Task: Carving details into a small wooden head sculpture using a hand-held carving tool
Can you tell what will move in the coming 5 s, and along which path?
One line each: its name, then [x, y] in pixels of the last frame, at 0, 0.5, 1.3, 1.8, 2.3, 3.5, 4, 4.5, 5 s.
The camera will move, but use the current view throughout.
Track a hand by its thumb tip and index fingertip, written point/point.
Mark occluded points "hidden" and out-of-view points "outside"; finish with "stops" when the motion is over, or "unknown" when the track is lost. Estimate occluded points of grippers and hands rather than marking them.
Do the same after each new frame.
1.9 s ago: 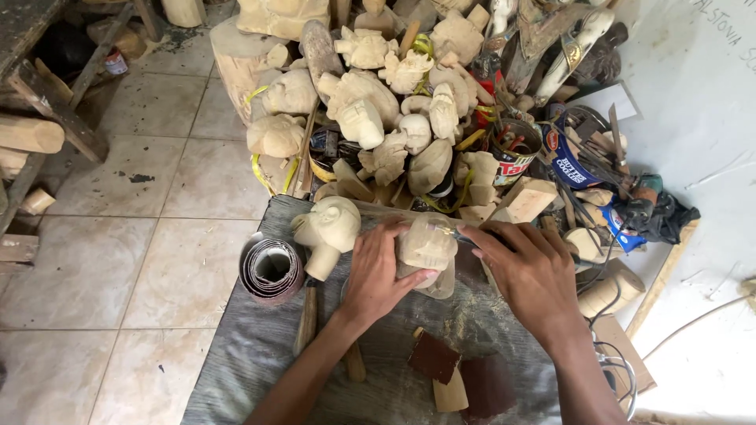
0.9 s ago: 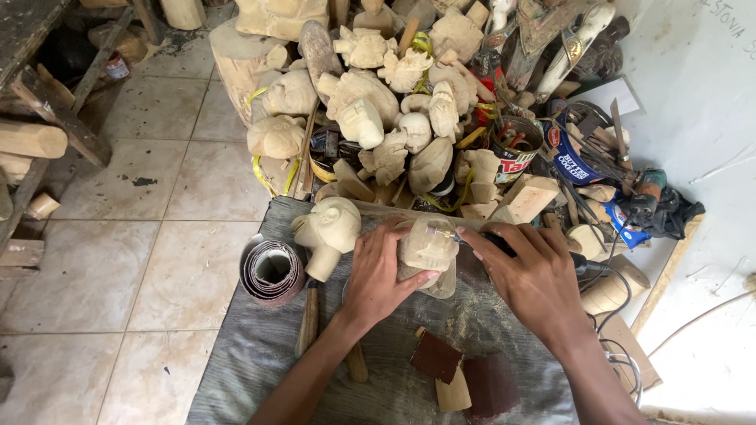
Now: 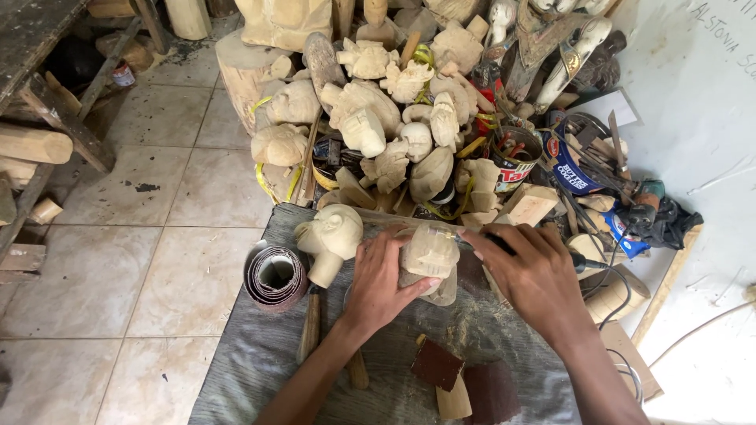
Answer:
dark hand-held rotary carving tool: [499, 244] [503, 247] [495, 270] stops
right hand: [487, 251]/[457, 233] [487, 252]/[470, 231] [493, 276]/[478, 255] [490, 275]/[482, 255] [480, 274]/[471, 255] [478, 279]/[477, 259] [477, 282]/[468, 266] [477, 281]/[466, 266] [479, 278]/[476, 255]

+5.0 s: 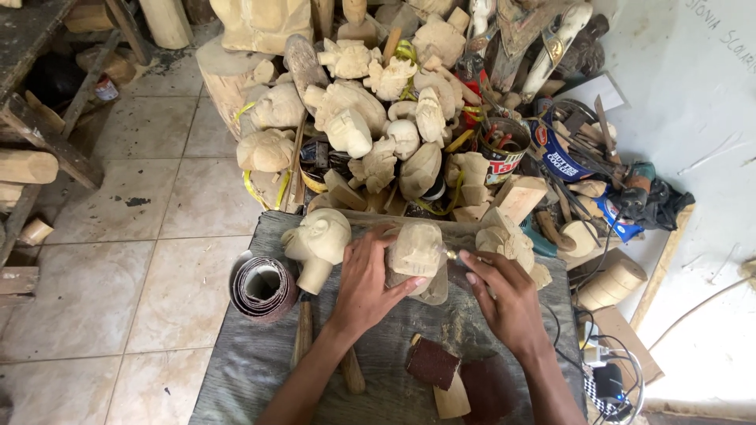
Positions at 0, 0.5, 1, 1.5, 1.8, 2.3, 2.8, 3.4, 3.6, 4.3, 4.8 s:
dark hand-held rotary carving tool: [480, 270] [479, 274] [475, 281] [474, 282] [488, 284] [481, 284] [472, 284] [484, 284] [479, 285] [476, 274] [477, 272]
right hand: [469, 276]/[464, 253] [469, 282]/[463, 259] [466, 292]/[450, 275] [466, 295]/[450, 274] [483, 294]/[466, 270] [477, 296]/[459, 271] [468, 297]/[452, 275] [481, 297]/[463, 271] [474, 296]/[457, 270] [470, 281]/[463, 256] [471, 278]/[463, 253]

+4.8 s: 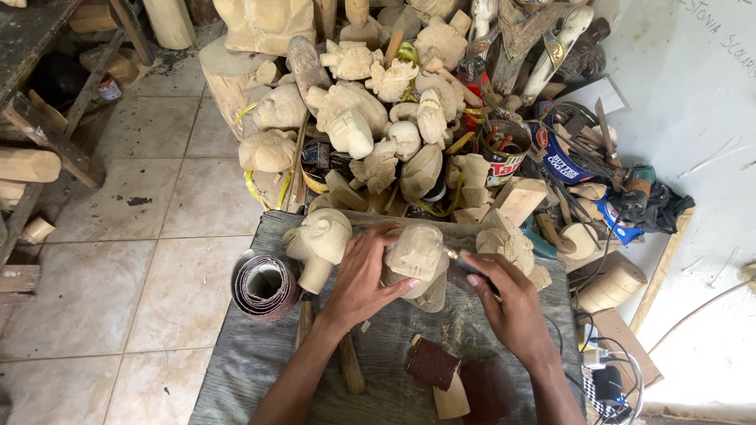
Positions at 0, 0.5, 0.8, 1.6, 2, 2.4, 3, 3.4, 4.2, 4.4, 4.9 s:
right hand: [471, 278]/[464, 253] [472, 282]/[463, 256] [470, 279]/[465, 252] [471, 275]/[467, 247] [470, 278]/[466, 248] [470, 275]/[467, 246] [471, 280]/[463, 252] [469, 284]/[459, 259] [467, 290]/[455, 268] [468, 289]/[455, 269] [470, 286]/[459, 260]

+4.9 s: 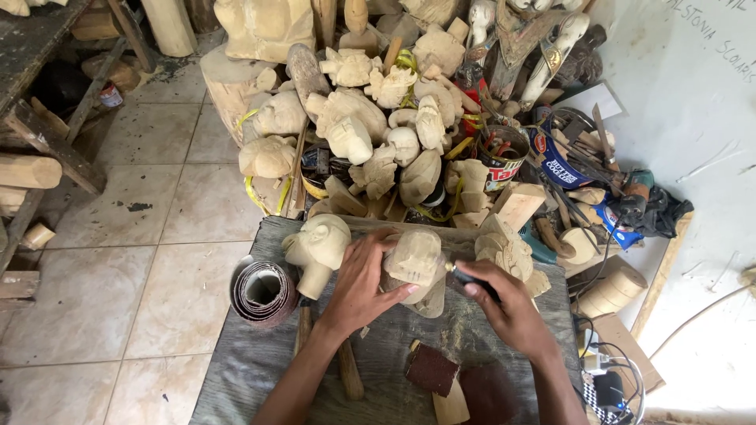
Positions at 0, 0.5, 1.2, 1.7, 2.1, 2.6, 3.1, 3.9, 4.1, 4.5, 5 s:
dark hand-held rotary carving tool: [476, 283] [475, 281] [472, 282] [467, 280] [462, 279] [456, 288] [451, 292] [458, 284] [460, 281] [460, 278] [462, 275]
left hand: [415, 288]/[394, 251] [417, 287]/[394, 249] [425, 296]/[395, 240] [419, 280]/[395, 228] stops
right hand: [469, 291]/[457, 265] [468, 289]/[456, 263] [461, 294]/[458, 260] [457, 292]/[456, 261] [454, 290]/[453, 262] [448, 294]/[444, 269] [442, 299]/[439, 276] [449, 291]/[449, 262] [452, 284]/[449, 259] [452, 286]/[452, 259] [453, 282]/[454, 250]

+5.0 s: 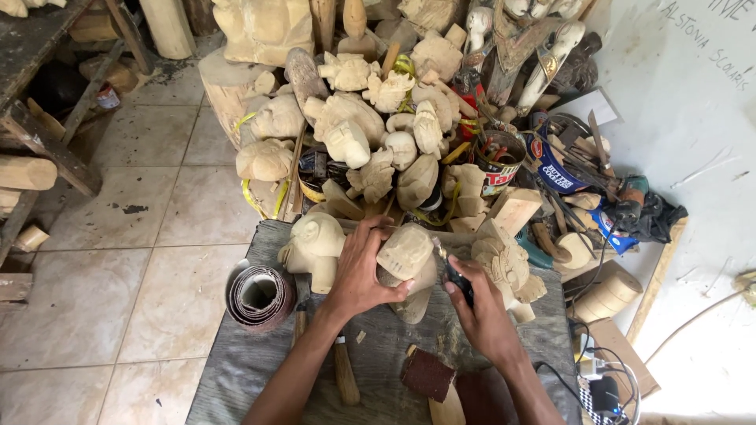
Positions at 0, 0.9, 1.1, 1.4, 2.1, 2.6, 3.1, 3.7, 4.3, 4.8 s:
dark hand-held rotary carving tool: [458, 280] [457, 283] [455, 285] [453, 292] [452, 292] [448, 297] [455, 289] [455, 289] [456, 287] [458, 282]
right hand: [450, 288]/[451, 255] [449, 291]/[448, 258] [447, 292]/[446, 262] [444, 301]/[440, 270] [440, 302]/[440, 272] [439, 302]/[439, 279] [444, 294]/[446, 270] [445, 291]/[445, 268] [448, 292]/[447, 265] [451, 289]/[450, 266]

